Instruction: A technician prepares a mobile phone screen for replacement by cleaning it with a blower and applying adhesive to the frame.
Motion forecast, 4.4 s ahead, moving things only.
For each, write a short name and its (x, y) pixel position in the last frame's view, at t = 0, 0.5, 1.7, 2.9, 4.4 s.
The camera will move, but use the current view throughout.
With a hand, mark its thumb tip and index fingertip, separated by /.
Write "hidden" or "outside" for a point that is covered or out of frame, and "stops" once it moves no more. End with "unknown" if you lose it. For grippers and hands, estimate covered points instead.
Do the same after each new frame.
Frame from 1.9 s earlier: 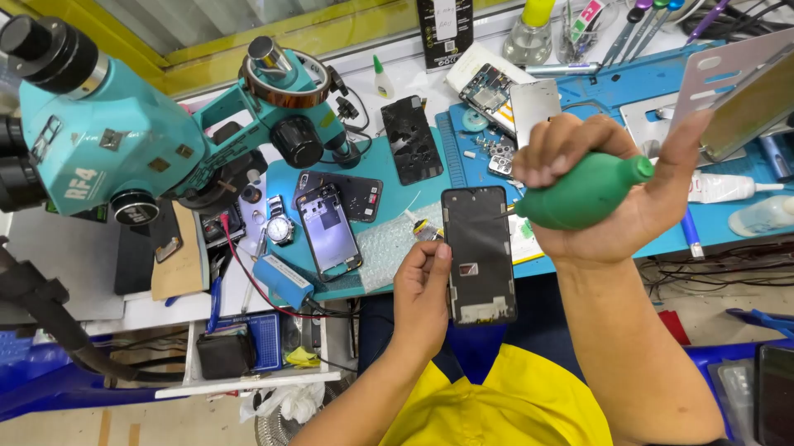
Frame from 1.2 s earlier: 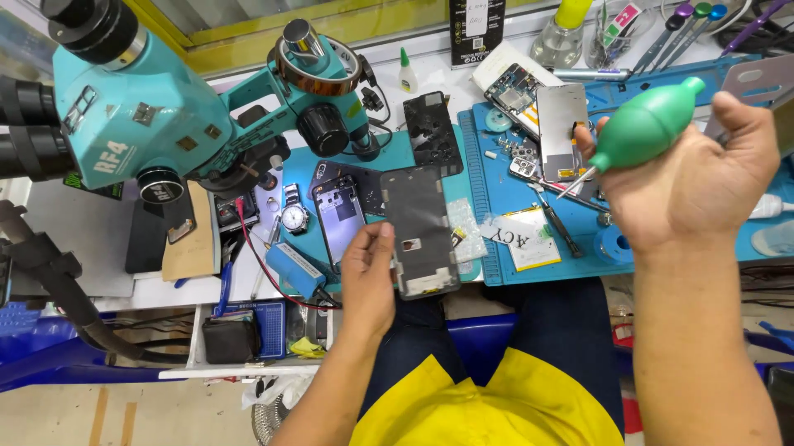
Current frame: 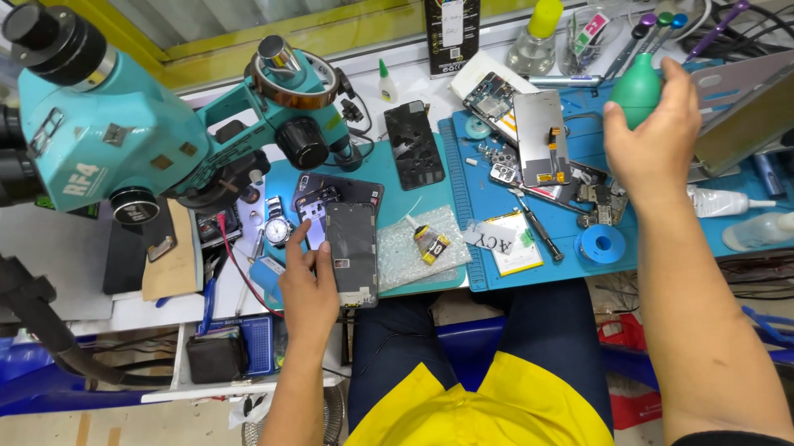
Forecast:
green rubber air blower: (635, 92) (594, 102) (599, 116) (597, 108) outside
phone screen with orange flex cable: (542, 138) (542, 138) (516, 266) (494, 277) (611, 122)
left hand: (323, 247)/(310, 222) (327, 247)/(301, 221) (509, 239)/(521, 236) (488, 249)/(491, 229) (625, 93)/(626, 74)
right hand: (616, 103)/(668, 58) (595, 118)/(612, 84) (544, 284)/(568, 267) (580, 114)/(616, 91) outside

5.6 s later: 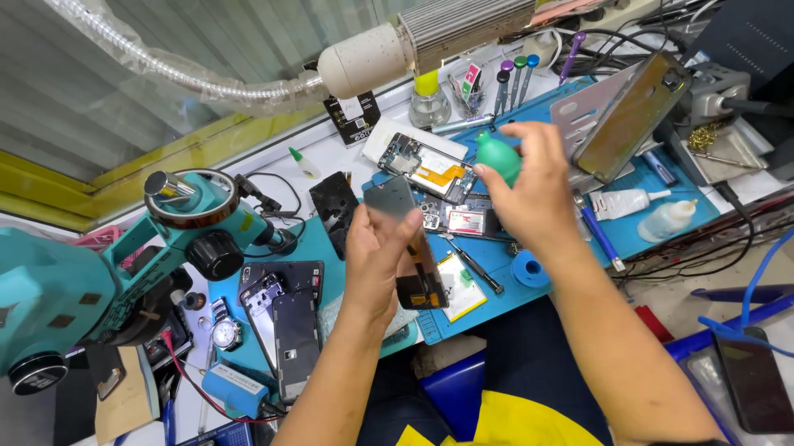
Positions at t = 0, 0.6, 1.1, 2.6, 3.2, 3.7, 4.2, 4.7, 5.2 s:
green rubber air blower: (498, 159) (515, 154) stops
phone screen with orange flex cable: (406, 243) (396, 285) (426, 289) (447, 299) (440, 297) (436, 270) (439, 239) (442, 246) (442, 255)
small white cleaning wipe: hidden hidden (528, 214) (473, 250) (461, 248) (499, 224) (573, 215) (560, 215) (537, 222)
left hand: (418, 213)/(397, 194) (403, 251)/(399, 217) (404, 262)/(442, 231) (465, 300)/(457, 239) (461, 297)/(451, 236) (421, 249)/(459, 222) (402, 207)/(469, 186) (402, 212)/(476, 196) (404, 218)/(477, 203)
right hand: (482, 168)/(506, 129) (550, 215)/(538, 200) (535, 210)/(527, 197) (473, 236)/(517, 261) (463, 238)/(504, 264) (505, 209)/(559, 218) (574, 213)/(591, 218) (579, 217)/(563, 219) (584, 213)/(570, 199)

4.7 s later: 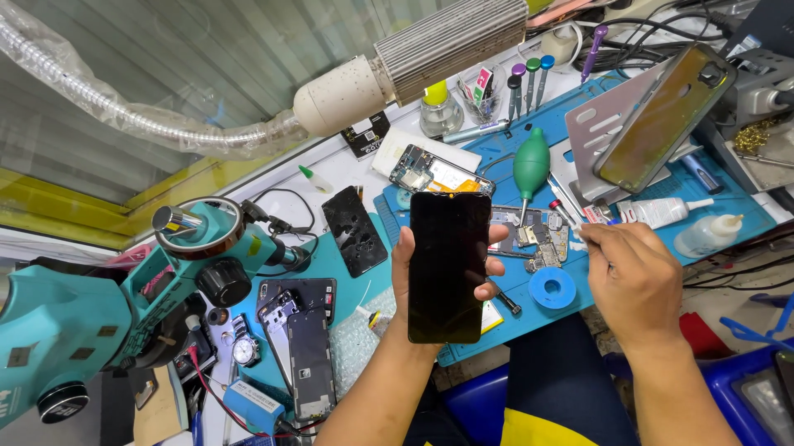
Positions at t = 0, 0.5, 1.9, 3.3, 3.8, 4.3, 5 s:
green rubber air blower: (531, 164) (531, 164) (618, 159) (672, 305) (727, 301) (700, 312) (584, 326)
phone screen with orange flex cable: (448, 268) (448, 277) (466, 312) (442, 290) (422, 303) (441, 317) (508, 325)
small white cleaning wipe: (579, 232) (559, 236) stops
left hand: (405, 232)/(485, 214) (407, 239)/(485, 222) (449, 272)/(436, 243) (433, 247)/(465, 212) (452, 249)/(512, 225) (457, 252)/(481, 243) (494, 284)/(494, 247)
right hand: (603, 232)/(585, 235) (608, 229)/(591, 214) (657, 193)/(660, 97) (657, 303)/(714, 283) outside/(793, 274) (634, 299)/(738, 283) (754, 271)/(567, 306)

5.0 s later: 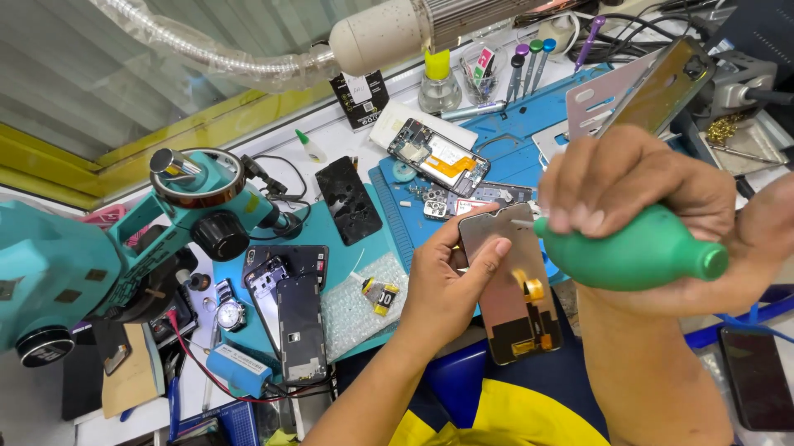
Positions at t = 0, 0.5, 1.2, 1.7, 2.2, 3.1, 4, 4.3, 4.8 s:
green rubber air blower: (620, 248) (619, 231) (712, 230) (691, 229) (685, 221) (491, 145) (521, 152) stops
phone screen with orange flex cable: (511, 284) (520, 296) (498, 169) (510, 170) (516, 189) (407, 276) (454, 265) (450, 267) (459, 272)
small white cleaning wipe: (550, 213) (550, 213) (550, 213) (550, 213) (550, 213) hidden (535, 207) (527, 213) (516, 216)
left hand: (502, 244)/(500, 212) (504, 249)/(490, 220) (493, 123)/(489, 120) (507, 126)/(500, 123) (517, 147)/(521, 124) (395, 226)/(439, 204) (429, 226)/(487, 213) (423, 232)/(481, 209) (427, 237)/(492, 221)
right hand: (785, 184)/(600, 236) (771, 165)/(606, 212) (724, 221)/(776, 197) (733, 225)/(727, 192) (721, 190)/(676, 161) (499, 157)/(496, 140) (544, 208)/(539, 199) (518, 222)/(528, 197) (520, 215)/(512, 212)

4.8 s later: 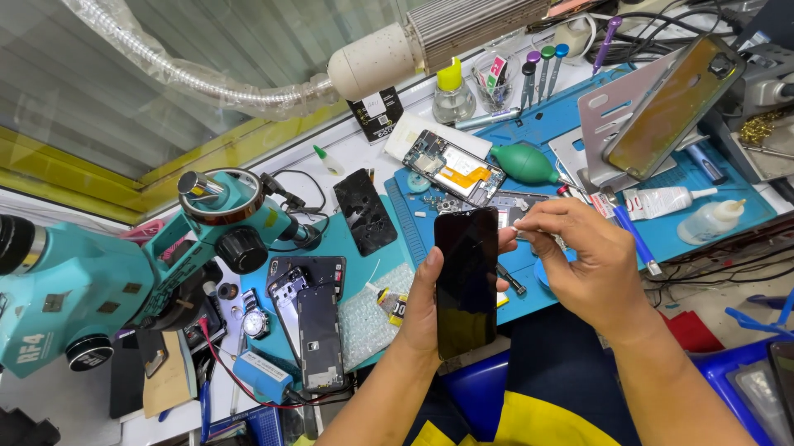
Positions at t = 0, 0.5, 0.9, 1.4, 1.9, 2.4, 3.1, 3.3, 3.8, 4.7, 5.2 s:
green rubber air blower: (526, 164) (526, 164) (526, 164) (526, 164) (526, 164) (526, 164) (526, 164) (526, 164) (526, 164) (493, 287) (513, 216)
phone screen with orange flex cable: (466, 282) (470, 286) (471, 289) (466, 276) (472, 254) (475, 186) (482, 191) (483, 196) (453, 239) (482, 326) (461, 313)
small white cleaning wipe: (520, 227) (501, 222) (482, 225) (482, 224) (528, 196) (577, 215) (577, 217) hidden hidden hidden hidden
left hand: (433, 249)/(499, 231) (458, 273)/(481, 245) (468, 272)/(483, 248) (471, 274)/(481, 241) (481, 249)/(496, 219) (427, 146)/(511, 127) (438, 160)/(522, 139) (438, 170)/(528, 149) (445, 189)/(464, 174) (462, 288)/(443, 275) (441, 285)/(430, 269)
right hand: (527, 225)/(518, 223) (499, 218)/(490, 204) (491, 228)/(483, 227) (494, 221)/(483, 224) (531, 195)/(526, 196) (571, 218)/(579, 211) (580, 225)/(578, 211) (583, 224)/(586, 211) (574, 203)/(565, 177) (618, 247)/(470, 293) (605, 158)/(514, 199)

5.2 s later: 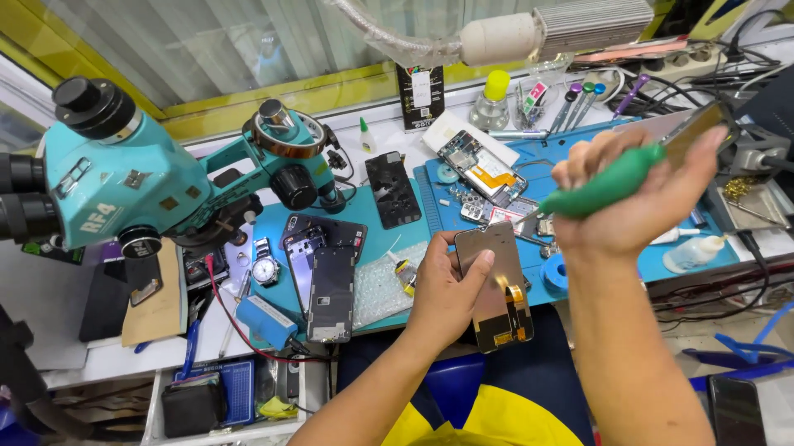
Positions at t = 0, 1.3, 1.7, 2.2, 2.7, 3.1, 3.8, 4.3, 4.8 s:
green rubber air blower: (604, 186) (537, 153) stops
phone screen with orange flex cable: (495, 286) (469, 152) (493, 190) stops
yellow adhesive tube: (407, 278) (407, 278) (407, 278) (407, 278) (422, 284) (439, 311) (383, 289) (408, 299) (409, 348)
left hand: (489, 255)/(473, 243) (351, 300)/(353, 306) (358, 319)/(375, 302) (347, 301)/(274, 261) (399, 308)/(409, 279) (422, 321)/(419, 306) (378, 286)/(377, 281) (388, 294)/(388, 302) (399, 348)/(394, 347)
right hand: (717, 139)/(610, 172) (476, 183)/(496, 126) (428, 190)/(448, 143) (415, 267)/(419, 249) (419, 298)/(425, 283) (445, 301)/(464, 329) (411, 282)/(400, 289) (430, 296)/(428, 301) (437, 346)/(447, 345)

